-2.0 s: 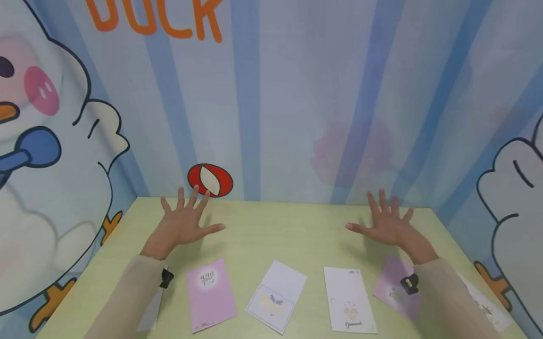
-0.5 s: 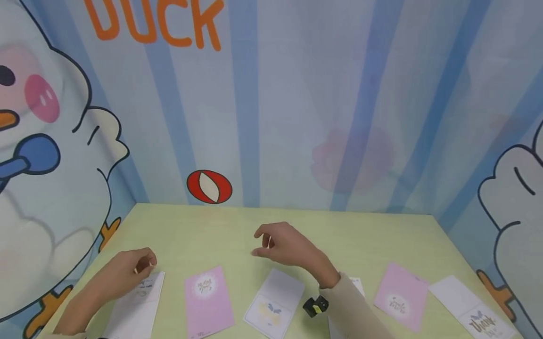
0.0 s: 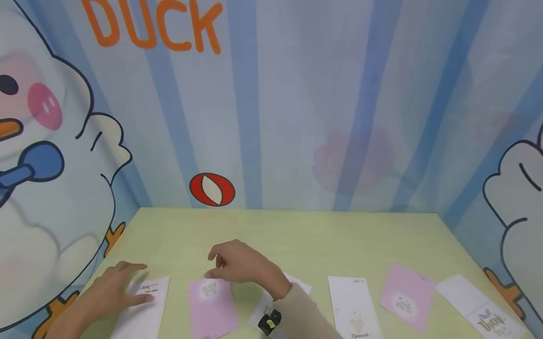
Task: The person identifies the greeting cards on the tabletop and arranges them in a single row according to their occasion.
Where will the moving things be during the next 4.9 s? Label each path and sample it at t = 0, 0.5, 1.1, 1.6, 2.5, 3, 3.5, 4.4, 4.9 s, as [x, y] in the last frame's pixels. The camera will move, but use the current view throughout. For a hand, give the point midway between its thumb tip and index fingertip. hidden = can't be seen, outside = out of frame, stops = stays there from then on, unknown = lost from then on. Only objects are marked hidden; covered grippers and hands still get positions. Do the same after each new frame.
white greeting card with heart drawing and black script: [143, 310] [143, 310] [143, 310] [143, 310] [138, 314] [143, 314] [155, 292] [183, 247] [190, 241]
left hand: [160, 273] [154, 283] [159, 288] [162, 288] [162, 287] [150, 278] [156, 267] [178, 235] [184, 231]
right hand: [213, 262] [177, 279] [157, 288] [157, 287] [161, 287] [168, 285] [182, 271] [205, 237] [211, 231]

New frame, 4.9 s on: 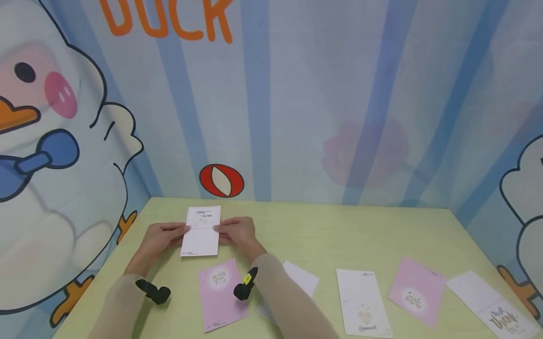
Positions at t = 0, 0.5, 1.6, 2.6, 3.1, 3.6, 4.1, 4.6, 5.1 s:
left hand: [194, 222] [198, 220] [198, 220] [224, 209] [256, 223] [292, 241] [319, 261] [338, 281] [350, 292]
right hand: [220, 223] [223, 222] [222, 221] [236, 209] [260, 210] [299, 225] [333, 253] [351, 275] [350, 284]

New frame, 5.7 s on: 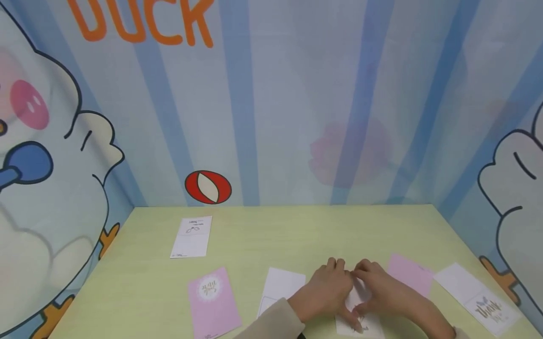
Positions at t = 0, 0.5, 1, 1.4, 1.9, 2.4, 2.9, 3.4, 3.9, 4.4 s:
white greeting card with gold diamond: [358, 302] [358, 302] [358, 302] [360, 307] [358, 311] [353, 294] [345, 275] [326, 266] [296, 253] [272, 242]
left hand: [346, 292] [346, 288] [344, 285] [345, 283] [341, 281] [339, 266] [324, 250] [306, 245] [280, 237] [258, 230]
right hand: [342, 285] [345, 283] [344, 280] [344, 279] [354, 284] [354, 266] [350, 258] [336, 250] [310, 240] [285, 230]

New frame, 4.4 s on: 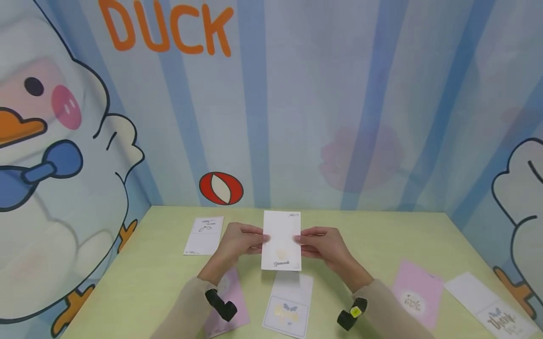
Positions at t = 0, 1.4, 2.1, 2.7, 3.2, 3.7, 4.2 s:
white greeting card with gold diamond: [282, 240] [242, 235] stops
left hand: [268, 231] [233, 228] [230, 226] [229, 227] [229, 226] [236, 224] [232, 237]
right hand: [294, 232] [257, 227] [254, 229] [254, 229] [254, 226] [252, 224] [242, 230]

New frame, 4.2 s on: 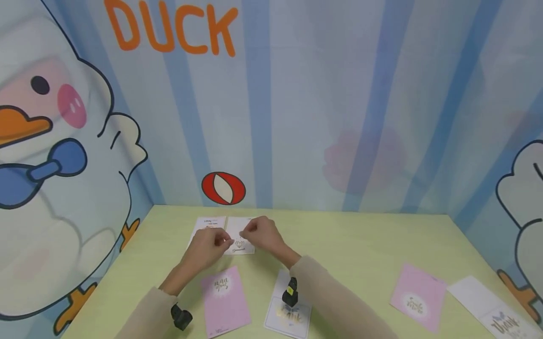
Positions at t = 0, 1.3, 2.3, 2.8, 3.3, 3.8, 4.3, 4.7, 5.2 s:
pink greeting card with gold lettering in a white circle: [226, 301] [226, 301] [226, 301] [228, 304] [229, 304] [231, 293] [234, 273] [245, 253] [262, 238]
left hand: [234, 237] [225, 285] [226, 285] [228, 283] [224, 285] [225, 272] [224, 258] [232, 242] [248, 228]
right hand: [244, 230] [225, 280] [227, 282] [225, 280] [235, 280] [239, 270] [245, 257] [259, 243] [274, 230]

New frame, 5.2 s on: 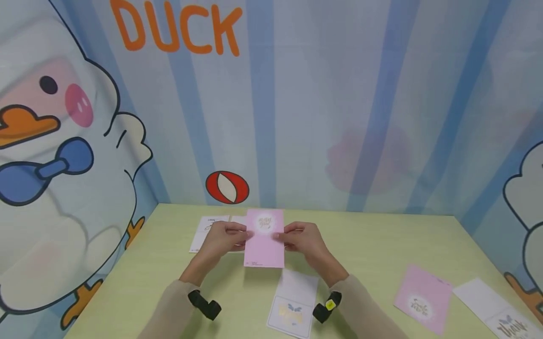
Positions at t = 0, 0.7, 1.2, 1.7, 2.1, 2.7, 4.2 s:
pink greeting card with gold lettering in a white circle: [265, 238] [273, 231] [279, 231] [278, 233] stops
left hand: [251, 228] [261, 221] [267, 222] [266, 224] [267, 225] [267, 227] [365, 254]
right hand: [278, 230] [285, 222] [289, 222] [288, 225] [288, 227] [288, 227] [368, 242]

